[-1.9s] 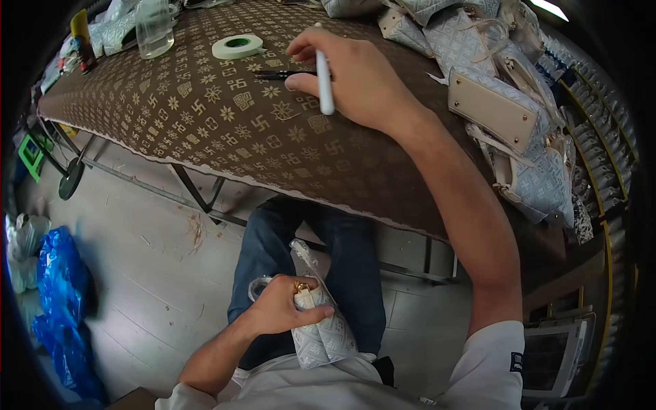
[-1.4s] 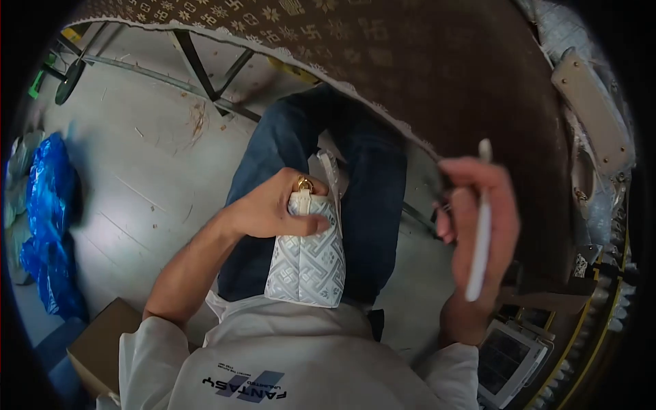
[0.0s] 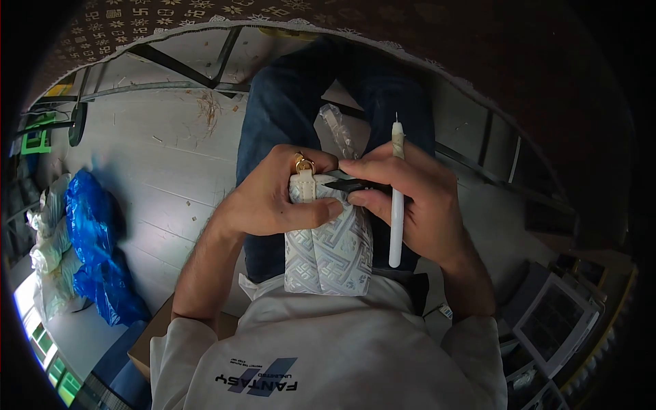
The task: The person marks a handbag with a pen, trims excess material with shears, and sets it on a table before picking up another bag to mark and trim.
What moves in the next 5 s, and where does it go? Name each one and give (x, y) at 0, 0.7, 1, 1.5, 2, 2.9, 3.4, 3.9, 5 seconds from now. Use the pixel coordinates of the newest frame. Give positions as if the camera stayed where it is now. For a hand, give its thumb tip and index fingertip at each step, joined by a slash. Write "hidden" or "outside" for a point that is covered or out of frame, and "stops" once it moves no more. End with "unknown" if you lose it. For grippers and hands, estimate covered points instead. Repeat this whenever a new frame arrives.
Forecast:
white patterned handbag: (328, 241) (327, 242) (327, 243) (327, 243) (326, 246) (299, 249) (295, 250) (302, 251) (305, 256)
white marking pen: (397, 195) (395, 196) (394, 196) (405, 194) (402, 197) (454, 187) (420, 185) (418, 181) (425, 188)
small black thread shears: (357, 186) (348, 187) (346, 189) (355, 189) (348, 190) (396, 167) (377, 168) (386, 169) (388, 174)
left hand: (335, 212)/(321, 197) (332, 214)/(333, 193) (333, 215)/(319, 203) (336, 214)/(318, 203) (328, 218)/(337, 193) (334, 218)/(346, 194) (331, 212)/(330, 197) (340, 215)/(341, 199) (346, 219)/(342, 205)
right hand: (355, 200)/(349, 166) (352, 195)/(348, 177) (350, 194)/(349, 178) (358, 205)/(355, 174) (362, 192)/(350, 181) (401, 165)/(384, 152) (384, 172)/(359, 167) (390, 172)/(362, 166) (402, 179)/(367, 175)

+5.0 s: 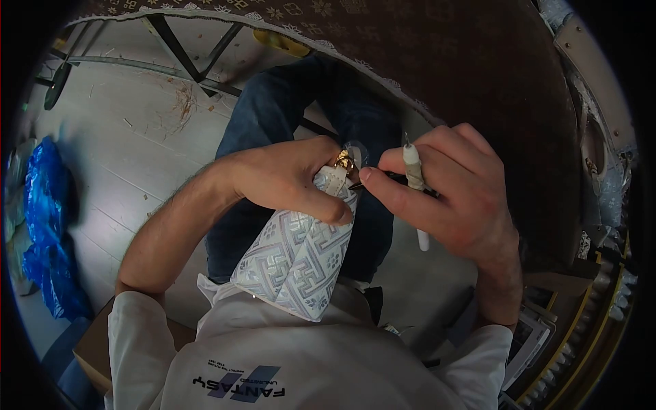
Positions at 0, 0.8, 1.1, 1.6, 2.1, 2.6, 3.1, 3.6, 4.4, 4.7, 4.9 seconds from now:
white patterned handbag: (298, 248) (330, 242) (337, 206) (361, 206) (353, 212) (347, 207) (346, 205) (351, 192) (329, 193) stops
white marking pen: (417, 193) (618, 122) (378, 246) (445, 226) (416, 188) (417, 180) (412, 190) (400, 219) (382, 201) (377, 199) (376, 198)
left hand: (342, 217)/(335, 206) (317, 225)/(306, 216) (331, 214)/(333, 204) (354, 214)/(355, 203) (359, 208)/(358, 207) (352, 211)/(349, 212) (350, 208)/(347, 205) (346, 220)/(344, 210) (317, 243)/(322, 226) stops

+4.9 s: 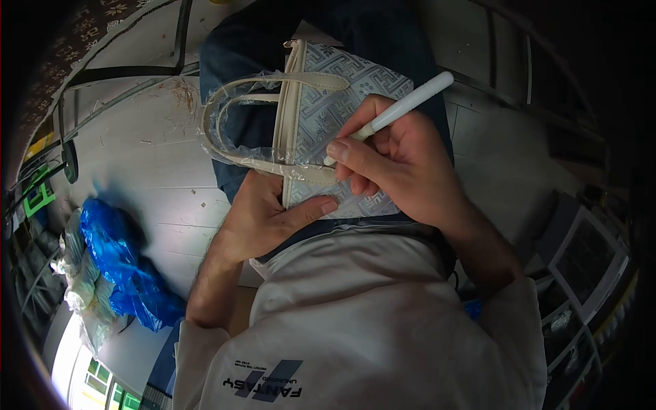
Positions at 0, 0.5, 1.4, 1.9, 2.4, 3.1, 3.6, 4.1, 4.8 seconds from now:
white patterned handbag: (324, 128) (328, 129) (330, 128) (347, 124) (353, 121) (359, 121) (360, 119) (348, 123) (352, 126)
white marking pen: (391, 115) (396, 117) (400, 117) (409, 202) (393, 218) (412, 200) (414, 189) (411, 125) (420, 123)
left hand: (330, 203)/(333, 176) (330, 204)/(332, 183) (303, 166)/(317, 177) (335, 204)/(334, 183) (332, 196)/(336, 178) (333, 198)/(337, 183) (340, 198)/(343, 179) (341, 211)/(343, 183) (353, 208)/(353, 178)
right hand: (333, 148)/(342, 146) (341, 149)/(350, 149) (344, 148)/(352, 147) (334, 178)/(351, 172) (328, 175)/(347, 172) (345, 173)/(362, 167) (345, 167)/(359, 164) (350, 158)/(356, 157) (367, 149)/(367, 151)

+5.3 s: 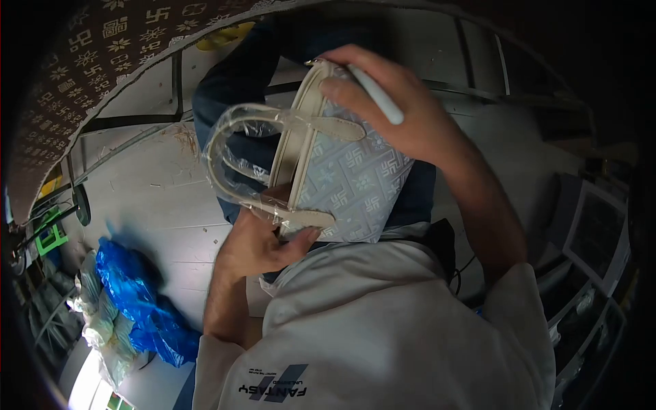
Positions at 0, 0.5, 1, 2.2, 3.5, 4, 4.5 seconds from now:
white patterned handbag: (343, 164) (336, 164) (320, 174) stops
white marking pen: (371, 89) (361, 86) (347, 107) (375, 103) (378, 108) stops
left hand: (305, 237)/(311, 202) (256, 217)/(286, 174) (312, 176)/(317, 160) (316, 182)/(323, 170) (320, 184)/(324, 168) stops
right hand: (329, 89)/(325, 72) (326, 92)/(328, 74) (296, 133)/(291, 79) (315, 143)/(327, 135) (319, 150)/(330, 140) (324, 151)/(333, 144) (327, 149)/(333, 140)

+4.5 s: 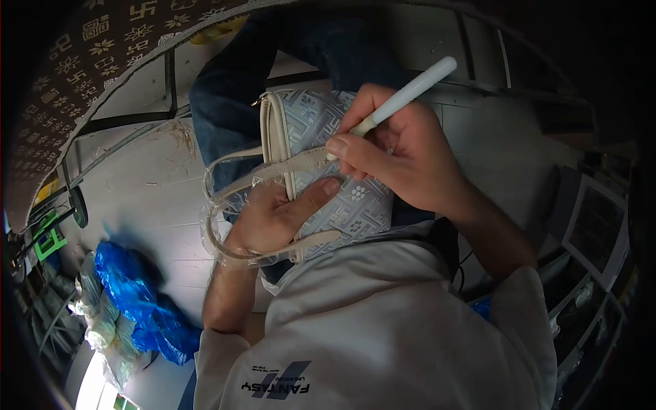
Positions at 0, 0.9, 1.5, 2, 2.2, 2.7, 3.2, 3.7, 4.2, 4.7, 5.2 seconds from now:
white patterned handbag: (330, 174) (331, 146) (336, 145) (322, 150) (322, 149) (324, 149) (322, 154) (322, 138) (320, 133) (320, 139) (322, 157)
white marking pen: (393, 106) (376, 134) (408, 126) (386, 86) (381, 82) (373, 72) (386, 82) (398, 173) (409, 144) (401, 170) (361, 76)
left hand: (328, 190)/(333, 171) (235, 197)/(279, 146) (320, 172)/(330, 162) (334, 162)/(340, 160) (332, 160)/(339, 161) (336, 163)/(337, 165) (334, 169)/(338, 169) (338, 179)/(331, 178) (338, 178)/(332, 175) (337, 181)/(334, 177) (344, 179)/(344, 172)
right hand: (335, 151)/(342, 141) (335, 179)/(322, 109) (349, 176)/(333, 99) (319, 126)/(320, 120) (315, 127)/(316, 121) (312, 124)/(324, 123) (315, 132)/(329, 128) (310, 150)/(324, 143) (314, 147)/(330, 136) (305, 159)/(325, 145) (310, 127)/(321, 132)

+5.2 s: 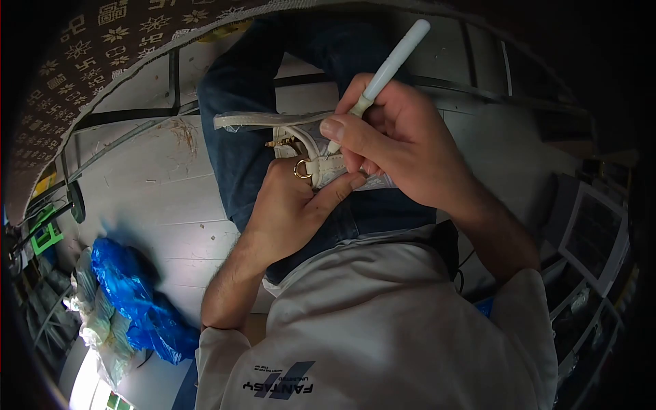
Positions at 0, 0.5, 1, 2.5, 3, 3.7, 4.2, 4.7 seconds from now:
white patterned handbag: (333, 159) (335, 155) (333, 150) (328, 132) (334, 134) (336, 145) (337, 148) (330, 137)
white marking pen: (379, 81) (390, 79) (397, 78) (418, 102) (421, 171) (399, 78) (405, 78) (410, 195)
left hand: (354, 181)/(354, 174) (353, 180)/(339, 183) (353, 173)/(351, 170) (353, 166)/(339, 169) (353, 169)/(334, 177) (362, 168)/(355, 164) (359, 166)/(357, 166) (346, 182)/(329, 185)
right hand: (328, 128)/(337, 133) (332, 137)/(349, 127) (341, 118)/(350, 121) (330, 143)/(351, 132) (331, 149)/(354, 144) (342, 132)/(353, 126) (347, 116)/(352, 121) (327, 158)/(348, 156)

